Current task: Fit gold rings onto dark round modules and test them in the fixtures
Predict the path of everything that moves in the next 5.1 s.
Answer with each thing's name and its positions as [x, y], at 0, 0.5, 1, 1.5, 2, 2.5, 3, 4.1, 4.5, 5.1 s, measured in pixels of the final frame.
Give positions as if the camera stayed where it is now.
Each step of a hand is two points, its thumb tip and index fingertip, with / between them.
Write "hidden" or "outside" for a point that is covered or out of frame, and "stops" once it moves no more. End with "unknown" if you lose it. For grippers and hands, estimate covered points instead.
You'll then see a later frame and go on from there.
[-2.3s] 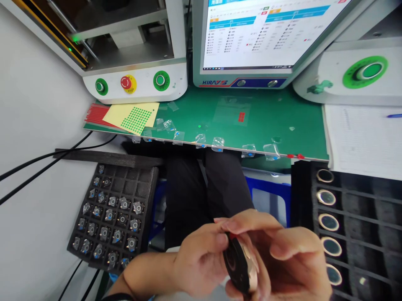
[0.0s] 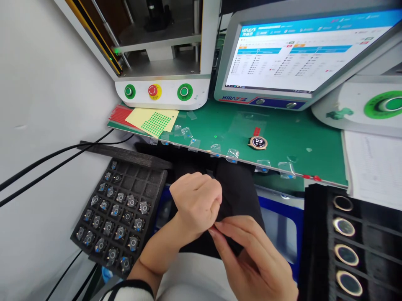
dark round module with gold ring: [117, 178] [117, 178] [116, 180] [137, 186] [215, 208] [221, 236] [232, 231] [238, 235] [222, 205] [223, 218]
small red sticker: [207, 222] [207, 230] [219, 221] [232, 212] [246, 202] [250, 209] hidden [242, 243] [221, 197] hidden
left hand: [204, 192]/[212, 208] [140, 183]/[143, 193] [120, 175]/[117, 174] [140, 190]/[126, 190] [215, 222]/[207, 212] [217, 275]/[231, 217] [238, 256]/[242, 208] [240, 255]/[252, 214] [214, 203]/[232, 195] [225, 213]/[229, 221]
right hand: [214, 229]/[214, 229] [213, 232]/[210, 238] unknown

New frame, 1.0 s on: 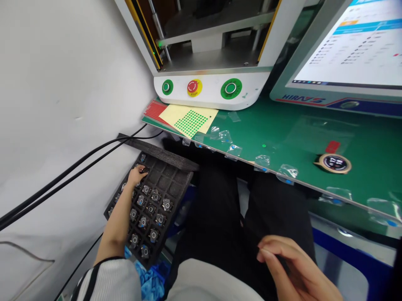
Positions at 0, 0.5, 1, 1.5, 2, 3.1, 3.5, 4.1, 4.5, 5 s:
dark round module with gold ring: [144, 171] [167, 185] [275, 249] [286, 292] [308, 294] outside [294, 254] [289, 268] [315, 290] outside
small red sticker: [277, 265] [301, 261] [330, 256] [339, 269] hidden outside [291, 240] hidden hidden hidden
left hand: [147, 167]/[145, 165] [169, 189]/[156, 187] [270, 264]/[266, 254] outside/[305, 272] outside/[342, 277] outside/[371, 300] [280, 247]/[310, 242] [295, 264]/[296, 271] outside outside

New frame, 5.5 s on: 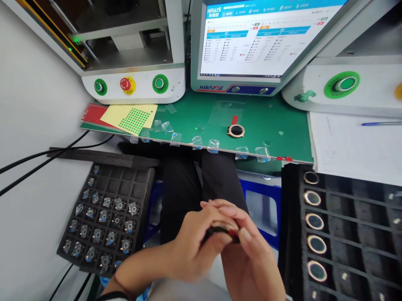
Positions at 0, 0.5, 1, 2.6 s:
dark round module with gold ring: [236, 130] [236, 130] [236, 130] [270, 112]
dark round module with gold ring: [221, 232] [219, 237] [216, 228] [272, 146]
left hand: [231, 235]/[239, 236] [215, 214]/[227, 240] [217, 208]/[222, 236] [293, 139]/[274, 143]
right hand: [236, 231]/[225, 216] [212, 250]/[250, 226] [211, 250]/[248, 227] [259, 112]/[262, 111]

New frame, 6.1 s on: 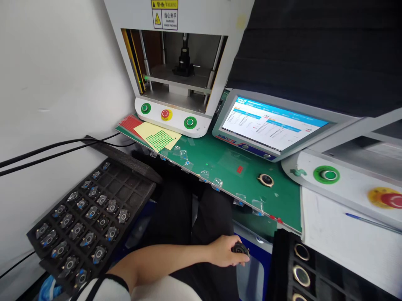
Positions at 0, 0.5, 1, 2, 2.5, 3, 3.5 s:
dark round module with gold ring: [266, 180] [266, 180] [266, 180] [266, 180] [265, 171] [263, 168] [262, 169]
dark round module with gold ring: [240, 249] [234, 222] [237, 229] [229, 146] [225, 154] [221, 151] [221, 152]
left hand: [247, 263]/[241, 253] [254, 225]/[238, 226] [260, 238]/[252, 233] [232, 147]/[233, 149] [229, 157]/[231, 153] [229, 154]/[227, 149] [227, 153]/[225, 148]

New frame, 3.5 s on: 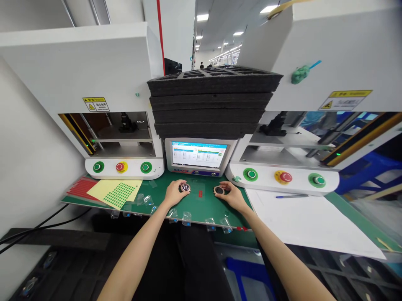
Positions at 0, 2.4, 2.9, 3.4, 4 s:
dark round module with gold ring: hidden hidden hidden [286, 154] [244, 209]
right hand: [216, 187]/[217, 184] [283, 144]/[284, 148] [270, 128]/[270, 127] [269, 150]/[273, 148] [231, 195]/[231, 188]

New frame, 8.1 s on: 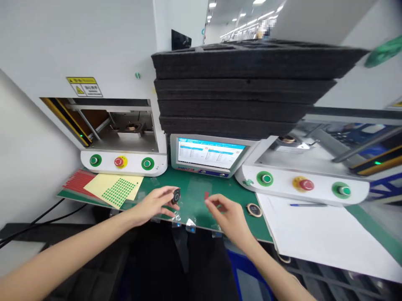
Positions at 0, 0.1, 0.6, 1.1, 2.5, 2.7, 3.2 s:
dark round module with gold ring: [176, 196] [175, 214] outside outside [171, 292] [174, 291] [185, 298]
clear protective film with blue tab: [216, 231] [216, 231] [216, 231] [216, 231] [216, 231] [216, 231] outside
left hand: [174, 193]/[180, 192] [175, 210]/[180, 214] outside outside [176, 300]/[178, 291] outside/[175, 296] outside/[195, 300]
right hand: [206, 198]/[206, 207] [209, 229]/[208, 233] outside outside [245, 255]/[246, 261] [236, 233]/[233, 246] outside

